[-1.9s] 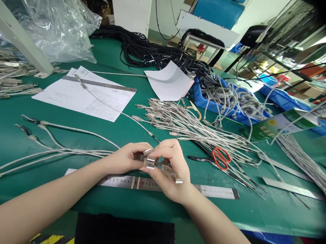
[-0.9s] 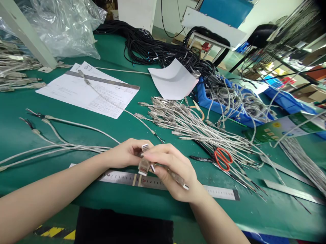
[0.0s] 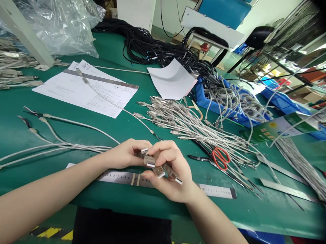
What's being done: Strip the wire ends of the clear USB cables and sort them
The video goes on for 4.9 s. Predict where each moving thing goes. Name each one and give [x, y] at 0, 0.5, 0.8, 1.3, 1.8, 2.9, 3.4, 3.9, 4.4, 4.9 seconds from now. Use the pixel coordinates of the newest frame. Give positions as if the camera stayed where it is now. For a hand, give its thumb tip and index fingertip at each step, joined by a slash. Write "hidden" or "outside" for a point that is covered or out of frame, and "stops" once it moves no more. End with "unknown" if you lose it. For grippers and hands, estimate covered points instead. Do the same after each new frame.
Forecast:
bunch of clear USB cables: [140, 155] [139, 154] [139, 155] [139, 155] [139, 154] [145, 152] [148, 153] [158, 152] [156, 154] [155, 147]
left hand: [153, 165]/[151, 165] [153, 165]/[153, 165] [155, 167]/[155, 165] [156, 164]/[157, 162] [155, 161]/[158, 160] unknown
right hand: [145, 175]/[157, 169] [151, 171]/[159, 172] [153, 164]/[154, 158] [146, 160]/[157, 157] [148, 162]/[155, 154] [158, 148]/[168, 138] [164, 140]/[172, 129] [177, 132]/[180, 121] [185, 119]/[177, 120] [175, 135]/[170, 135]

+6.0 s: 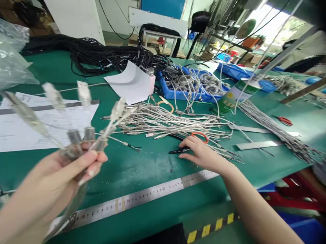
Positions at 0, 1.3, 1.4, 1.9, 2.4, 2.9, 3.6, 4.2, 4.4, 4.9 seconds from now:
bunch of clear USB cables: [81, 150] [114, 163] [116, 164] [118, 169] [117, 165] [120, 167] [123, 168] [121, 165] [119, 166] [121, 165]
black-handled cutters: [179, 149] [153, 148] [149, 149] [151, 152] [152, 151] [139, 154] [148, 149] [142, 150] [139, 160] [164, 138]
left hand: [98, 156]/[97, 153] [128, 166]/[128, 161] [130, 168]/[129, 162] [133, 173]/[132, 167] [131, 166]/[129, 163] [133, 168]/[132, 167] [137, 170]/[136, 171] [135, 166]/[131, 165] [135, 169]/[132, 166] [132, 168]/[133, 170]
right hand: [180, 154]/[180, 149] [138, 140]/[136, 144] [133, 142]/[134, 147] [136, 144]/[142, 152] [144, 138]/[140, 150] [135, 157]/[138, 164] [137, 149]/[134, 156] [139, 148]/[137, 159] [133, 162]/[134, 167] [149, 140]/[150, 144]

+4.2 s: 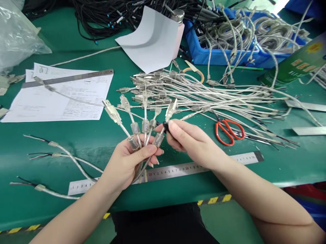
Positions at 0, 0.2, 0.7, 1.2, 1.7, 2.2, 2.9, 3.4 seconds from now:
bunch of clear USB cables: [144, 142] [142, 143] [144, 142] [147, 145] [145, 147] [144, 146] [147, 151] [139, 148]
black-handled cutters: [167, 127] [162, 138] [195, 113] [179, 127] [177, 128] [181, 124] [176, 127] [156, 141]
left hand: [160, 145]/[155, 143] [161, 147]/[156, 144] [158, 146]/[157, 148] [165, 150]/[160, 145] [162, 149]/[160, 146] [154, 144]/[158, 142] [166, 158]/[165, 157] [158, 147]/[154, 144]
right hand: [167, 124]/[162, 137] [159, 140]/[159, 145] [178, 115]/[176, 121] [163, 129]/[167, 138] [161, 128]/[173, 136] [168, 123]/[178, 133] [167, 124]/[164, 132] [159, 147]/[149, 133]

